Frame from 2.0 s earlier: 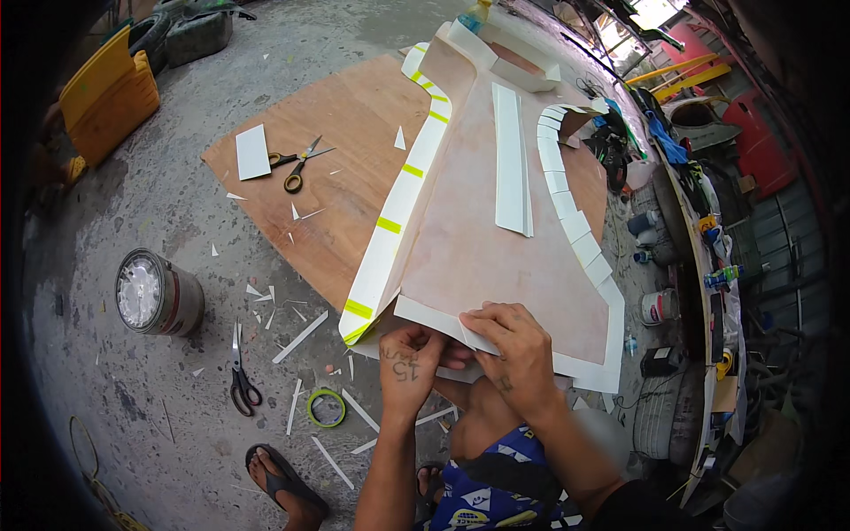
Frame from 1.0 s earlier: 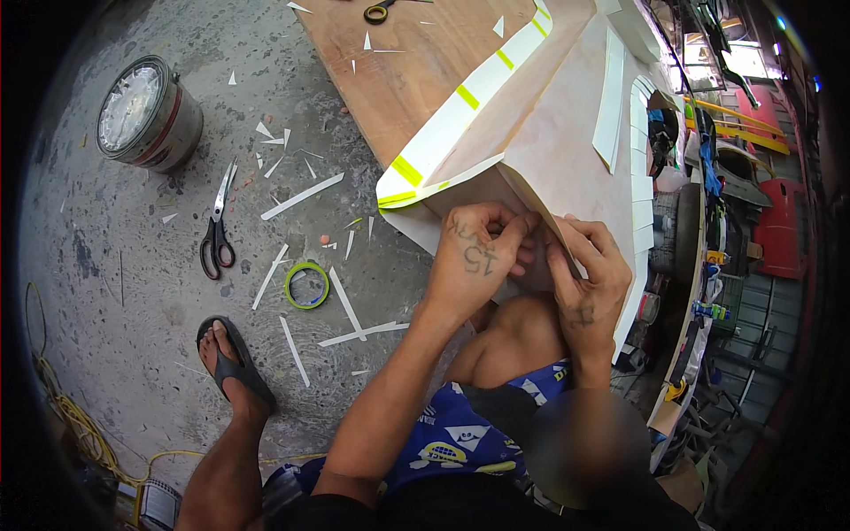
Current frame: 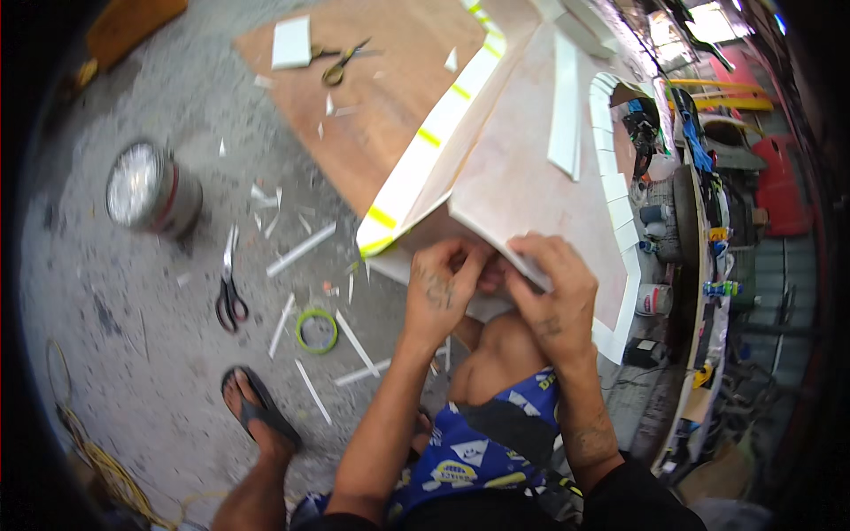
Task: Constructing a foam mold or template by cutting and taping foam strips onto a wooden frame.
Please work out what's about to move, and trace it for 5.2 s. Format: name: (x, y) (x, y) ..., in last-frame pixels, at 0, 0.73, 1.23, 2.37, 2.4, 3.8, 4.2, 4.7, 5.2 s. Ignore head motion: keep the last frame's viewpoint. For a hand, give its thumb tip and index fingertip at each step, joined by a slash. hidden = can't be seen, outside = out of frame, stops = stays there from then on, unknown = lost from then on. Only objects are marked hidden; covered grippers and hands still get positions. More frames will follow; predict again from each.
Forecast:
left hand: (484, 246)/(489, 257) (436, 248)/(446, 253) (319, 229)/(329, 246) (390, 218)/(398, 171) (392, 219)/(401, 170) (396, 211)/(415, 169) (387, 212)/(406, 163) (376, 217)/(395, 161) (267, 227)/(282, 186)
right hand: (515, 274)/(520, 244) (483, 289)/(493, 242) (448, 286)/(454, 223) (454, 263)/(454, 204) (455, 263)/(454, 205) (443, 255)/(442, 203) (439, 255)/(441, 199) (421, 233)/(384, 238) (384, 211)/(370, 206)

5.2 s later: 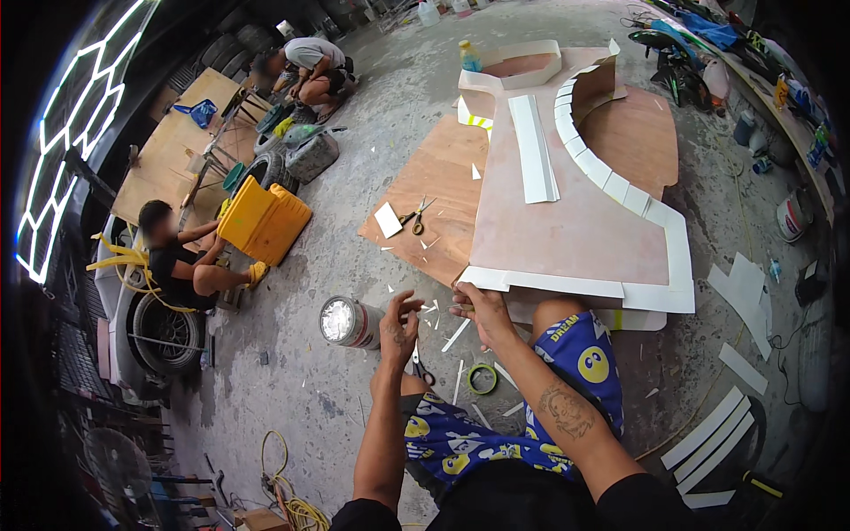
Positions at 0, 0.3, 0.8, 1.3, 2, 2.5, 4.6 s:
left hand: (413, 313)/(413, 291) (426, 308)/(426, 292) (445, 295)/(447, 274) (450, 292)/(453, 277) (428, 299)/(430, 284) (384, 327)/(385, 317) (426, 360)/(429, 367)
right hand: (461, 284)/(458, 284) (460, 283)/(459, 284) (466, 277)/(466, 275) (464, 285)/(463, 278) (470, 280)/(467, 279) (462, 334)/(465, 330) (536, 288)/(535, 273)

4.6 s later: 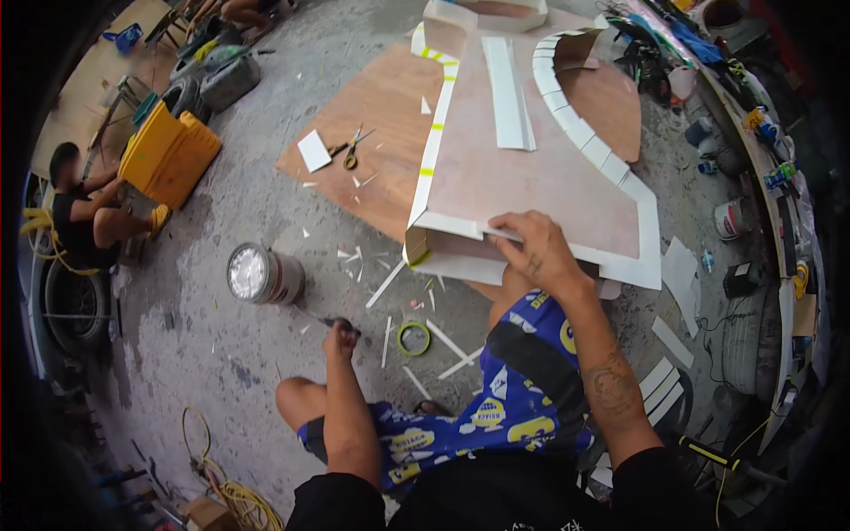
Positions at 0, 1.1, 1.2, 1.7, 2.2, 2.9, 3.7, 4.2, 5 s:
large black-handled scissors: (337, 324) (438, 318) (434, 319) (447, 415) (343, 278) (330, 224) (365, 218) stops
left hand: (345, 315)/(349, 323) (450, 353)/(436, 355) (443, 364)/(431, 364) (439, 465)/(445, 452) (332, 315)/(316, 275) (304, 246)/(299, 212) (337, 234)/(337, 202) (337, 225)/(337, 199) (337, 220)/(339, 198)
right hand: (504, 244)/(503, 227) (489, 247)/(488, 228) (492, 247)/(493, 226) (511, 339)/(495, 333) (602, 338)/(609, 323) (493, 259)/(497, 227) (484, 246)/(476, 224) stops

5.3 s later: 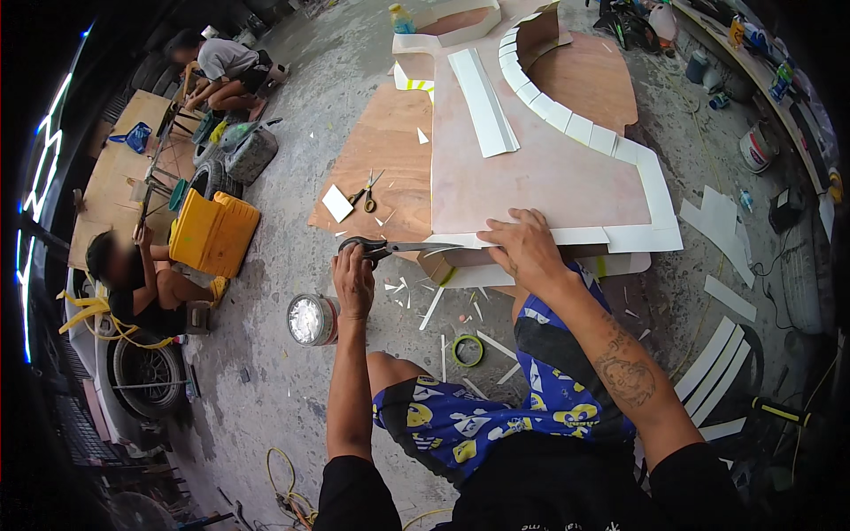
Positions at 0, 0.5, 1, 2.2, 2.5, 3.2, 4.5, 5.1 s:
large black-handled scissors: (392, 247) (402, 247) (398, 249) (403, 253) (404, 253) (368, 274) (401, 362) (394, 351)
left hand: (365, 260)/(360, 243) (374, 261)/(370, 242) (371, 265)/(367, 246) (376, 271)/(371, 253) (377, 270)/(373, 252) (357, 290)/(349, 277) (406, 377)/(400, 375) (400, 369)/(392, 372)
right hand: (491, 250)/(482, 236) (493, 252)/(482, 236) (491, 251)/(481, 237) (487, 251)/(479, 237) (489, 252)/(479, 237) (487, 254)/(480, 237) (465, 269)/(457, 227) (478, 222)/(450, 230)

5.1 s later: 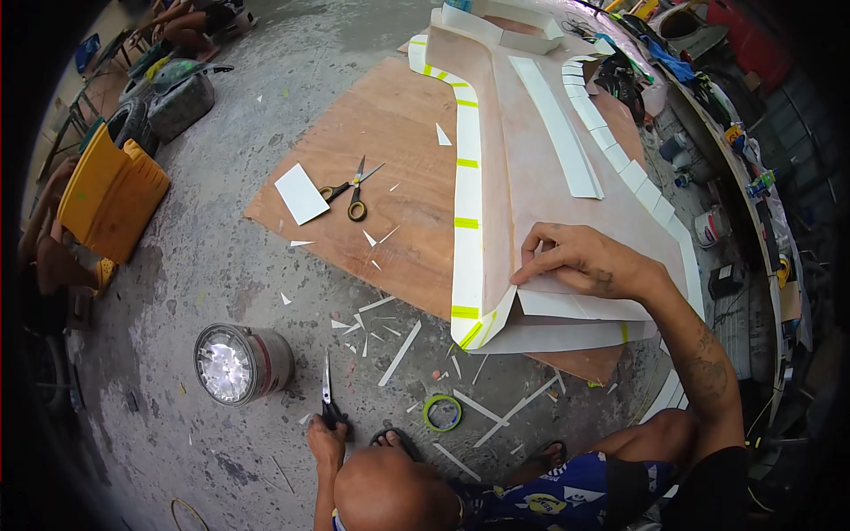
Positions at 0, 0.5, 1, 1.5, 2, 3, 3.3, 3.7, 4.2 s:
large black-handled scissors: (328, 401) (302, 372) (385, 182) (360, 250) (387, 349) (427, 366) (424, 363) (414, 379) (411, 381)
left hand: (338, 424)/(326, 426) (326, 397)/(310, 383) (357, 162)/(394, 138) (385, 312)/(355, 306) (424, 419)/(377, 408) (462, 435)/(427, 448) (462, 434)/(423, 447) (446, 456)/(417, 463) (440, 463)/(417, 466)
right hand: (557, 276)/(520, 281) (563, 341)/(557, 280) (564, 340)/(556, 287) (541, 425)/(545, 403) (513, 303)/(484, 314) (494, 320)/(486, 312) (494, 321)/(485, 313) (494, 322)/(486, 315) (485, 327)/(480, 316)

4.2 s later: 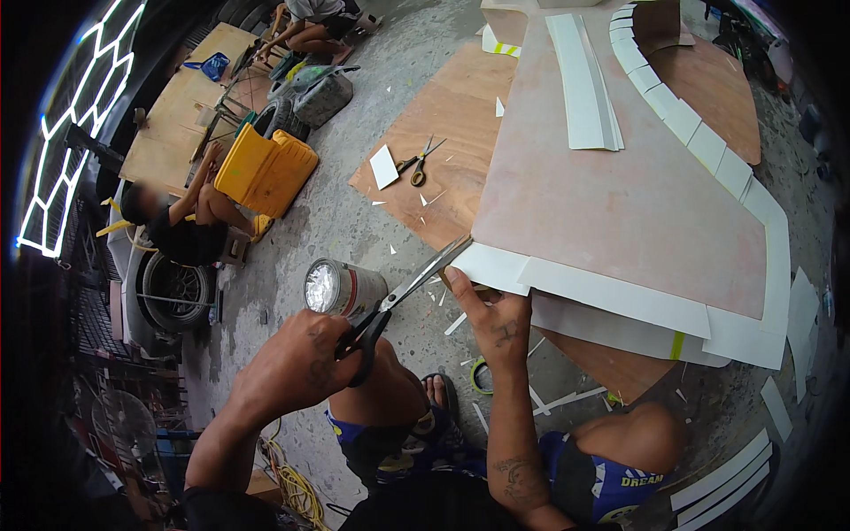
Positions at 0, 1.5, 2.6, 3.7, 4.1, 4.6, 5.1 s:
large black-handled scissors: (386, 304) (385, 305) (415, 329) stops
small white foam sliver: hidden hidden hidden hidden (502, 232) (442, 259) (488, 231)
left hand: (351, 356)/(342, 352) (356, 351)/(348, 355) (419, 357)/(413, 356) (483, 240)/(493, 238) (492, 237)/(495, 232) (433, 264)/(427, 260) (481, 228)/(481, 216)
right hand: (451, 275)/(463, 268) (449, 273)/(463, 272) (463, 286)/(487, 275) (468, 287)/(492, 259) (474, 291)/(497, 256) (474, 291)/(498, 256) (461, 292)/(482, 260)

